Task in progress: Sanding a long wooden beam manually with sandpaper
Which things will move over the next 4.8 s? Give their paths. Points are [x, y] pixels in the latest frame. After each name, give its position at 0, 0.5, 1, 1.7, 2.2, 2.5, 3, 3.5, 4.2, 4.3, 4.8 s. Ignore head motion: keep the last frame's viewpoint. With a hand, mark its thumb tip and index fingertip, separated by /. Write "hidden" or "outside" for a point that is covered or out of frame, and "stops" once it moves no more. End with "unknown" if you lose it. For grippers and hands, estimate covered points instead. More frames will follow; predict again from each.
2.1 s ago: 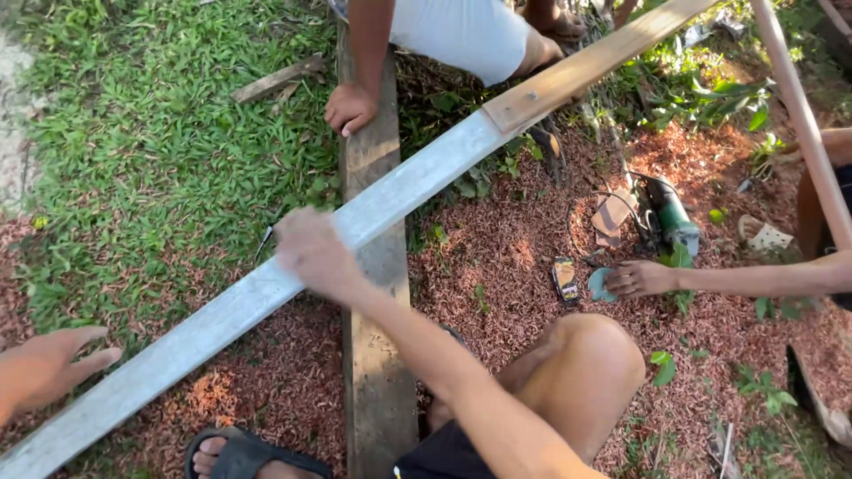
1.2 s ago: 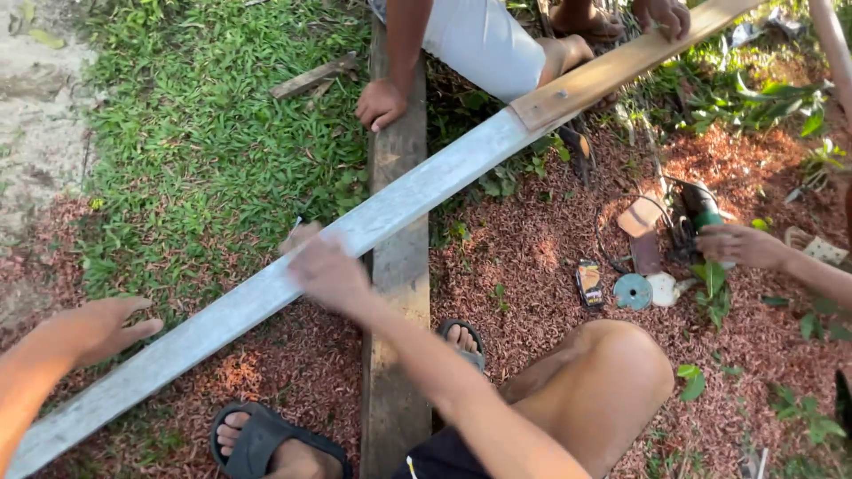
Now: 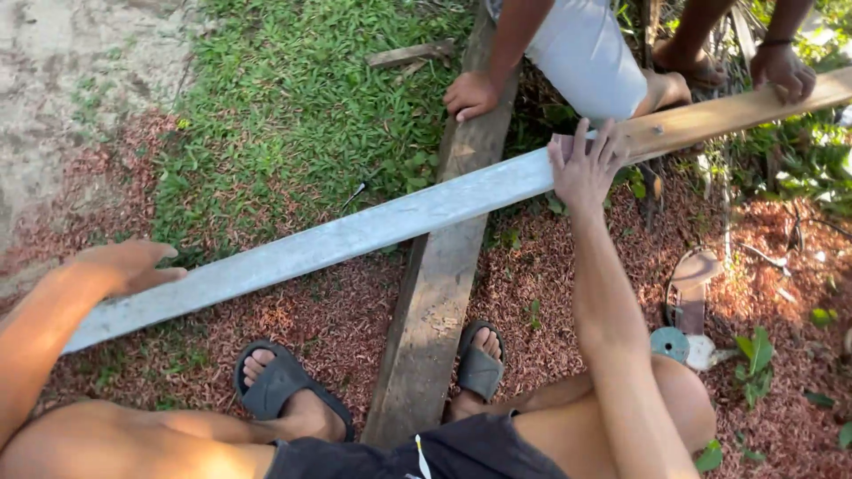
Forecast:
small reddish-brown sandpaper piece: [567, 149] [321, 242] [560, 158] [456, 177] [424, 215] [367, 245] [513, 182] [362, 237] [422, 214] [392, 227] [586, 150]
left hand: [185, 275]/[173, 252] [239, 237]/[225, 217] [173, 268]/[155, 255] [204, 256]/[191, 238] [202, 267]/[192, 252] [208, 255]/[197, 238] [195, 276]/[184, 254] [203, 271]/[185, 255] [198, 275]/[189, 252] [198, 270]/[186, 248] [214, 275]/[204, 253]
right hand: [552, 147]/[587, 118] [301, 258]/[306, 220] [549, 150]/[579, 128] [446, 185]/[438, 176] [410, 212]/[411, 183] [351, 261]/[349, 228] [505, 192]/[501, 160] [359, 260]/[335, 231] [427, 231]/[394, 212] [387, 247]/[362, 227] [564, 166]/[563, 142]

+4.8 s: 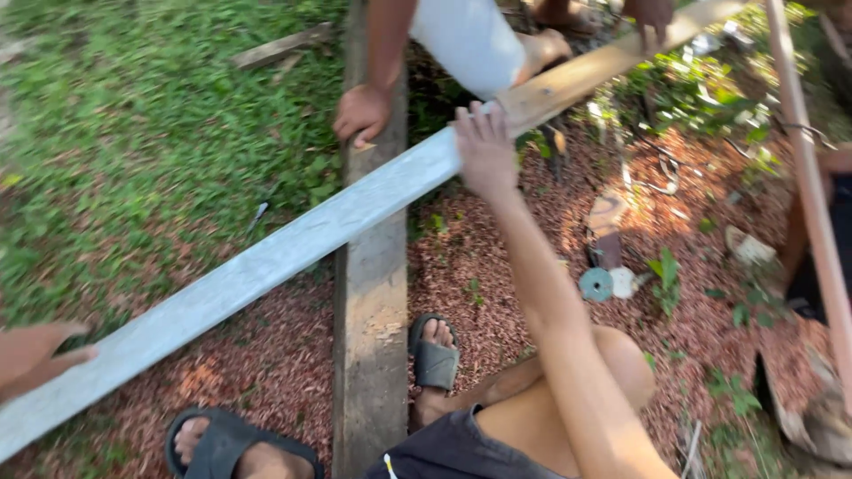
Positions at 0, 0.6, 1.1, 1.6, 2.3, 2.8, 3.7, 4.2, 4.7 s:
small reddish-brown sandpaper piece: [477, 126] [252, 273] [441, 141] [289, 259] [251, 260] [272, 251] [124, 347] [293, 247] [77, 374]
left hand: [104, 351]/[85, 327] [157, 297]/[141, 268] [104, 346]/[78, 324] [109, 326]/[88, 297] [88, 338]/[74, 320] [321, 228]/[309, 196] [154, 333]/[124, 314] [347, 244]/[313, 210] [87, 336]/[48, 344]
right hand: [460, 146]/[453, 121] [235, 318]/[226, 284] [412, 160]/[430, 114] [277, 307]/[254, 271] [230, 303]/[225, 253] [329, 204]/[314, 173] [481, 115]/[488, 96] [465, 140]/[507, 87] [494, 115]/[523, 93]

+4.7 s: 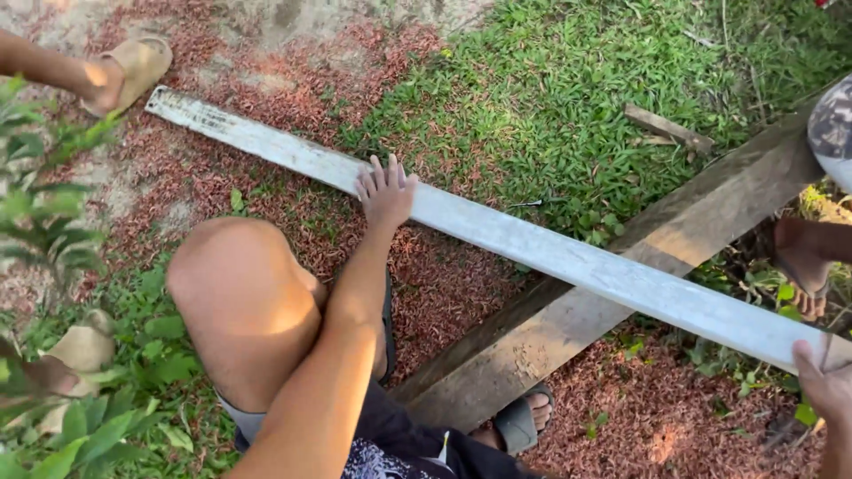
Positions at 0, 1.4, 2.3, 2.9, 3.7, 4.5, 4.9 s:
small reddish-brown sandpaper piece: [383, 184] [571, 265] [572, 255] [388, 193] [374, 173] [394, 188] [489, 227]
left hand: [414, 173]/[390, 155] [603, 297]/[603, 255] [610, 283]/[611, 245] [409, 189]/[392, 167] [402, 161]/[387, 149] [397, 194]/[412, 190] [497, 233]/[507, 216]
right hand: [799, 342]/[847, 357] [802, 328]/outside [815, 318]/outside [805, 316]/outside [821, 317]/outside [822, 320]/outside [810, 317]/outside

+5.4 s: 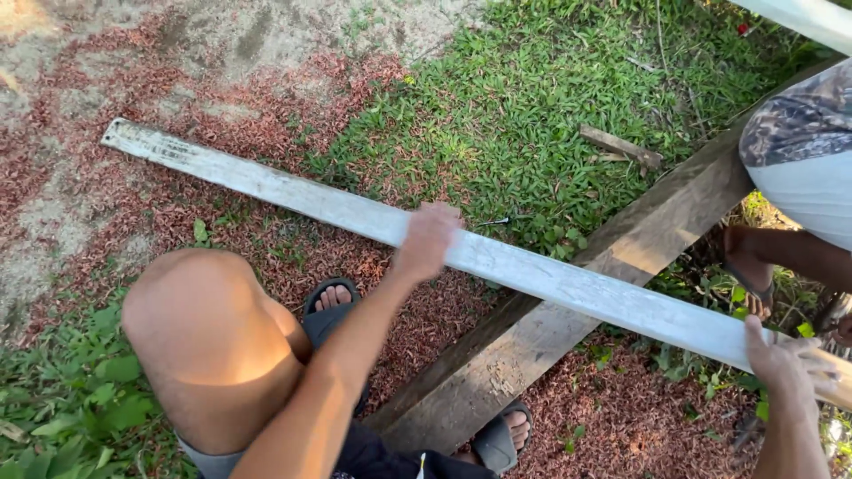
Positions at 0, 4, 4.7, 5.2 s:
small reddish-brown sandpaper piece: [434, 224] [290, 196] [364, 199] [339, 201]
left hand: [446, 234]/[458, 232] [309, 186]/[295, 178] [387, 203]/[392, 191] [364, 201]/[357, 181]
right hand: [756, 315]/[823, 343] [743, 305]/[787, 334] [747, 300]/[781, 335] [742, 299]/[809, 336]

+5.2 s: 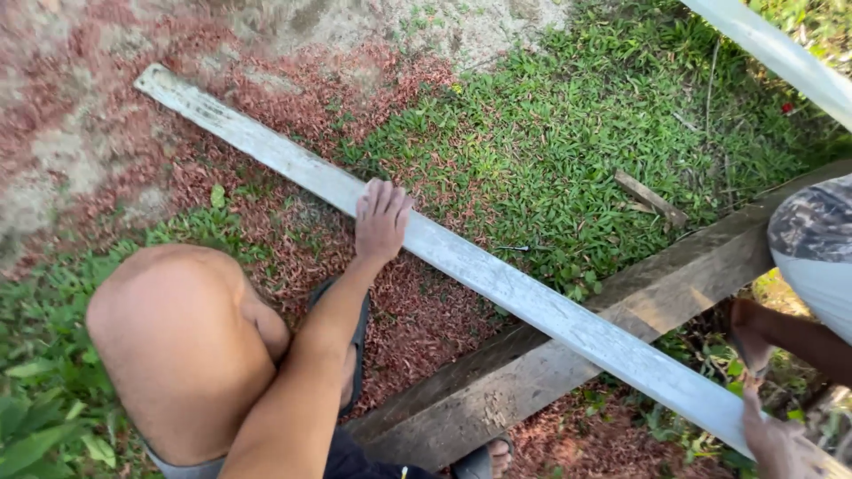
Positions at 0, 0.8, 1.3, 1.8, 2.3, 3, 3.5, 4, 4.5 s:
small reddish-brown sandpaper piece: [379, 202] [419, 221] [553, 319] [424, 231] [389, 215] [379, 205] [384, 209] [405, 222] [432, 240]
left hand: [406, 208]/[401, 185] [420, 234]/[445, 224] [583, 365]/[580, 316] [448, 258]/[441, 222] [415, 217]/[405, 203] [406, 208]/[398, 189] [412, 219]/[392, 195] [438, 245]/[429, 214] [466, 272]/[454, 239]
right hand: [754, 384]/[810, 433] [747, 395]/[782, 426] [756, 391]/[797, 425] [743, 384]/[767, 416] [743, 392]/[790, 420] [750, 395]/[791, 424] [751, 397]/[806, 424] [748, 392]/[806, 424] [749, 392]/[797, 426]

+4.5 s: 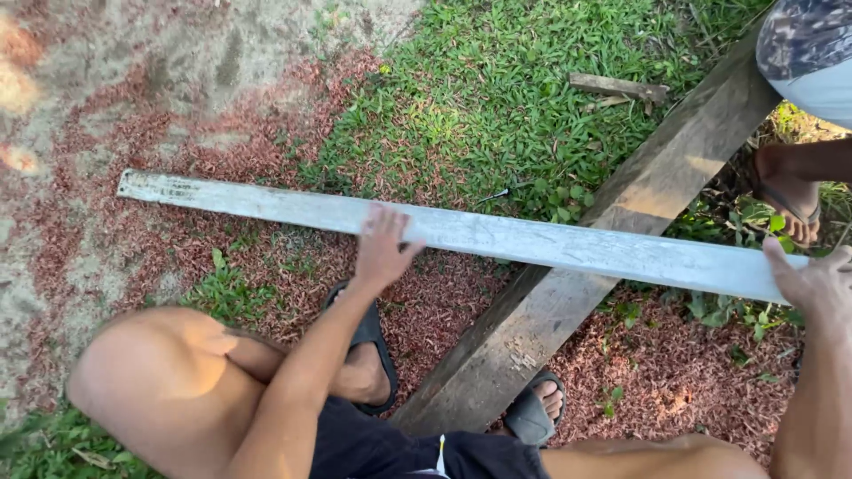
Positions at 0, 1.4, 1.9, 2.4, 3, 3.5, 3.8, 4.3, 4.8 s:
small reddish-brown sandpaper piece: [386, 224] [465, 251] [473, 254] [490, 255] [513, 258] [344, 228] [508, 237] [403, 216] [544, 225]
left hand: [427, 240]/[409, 214] [490, 273]/[470, 238] [511, 281]/[480, 239] [528, 295]/[500, 238] [555, 297]/[520, 249] [362, 220]/[335, 217] [547, 260]/[530, 225] [420, 212]/[424, 216] [595, 230]/[563, 239]

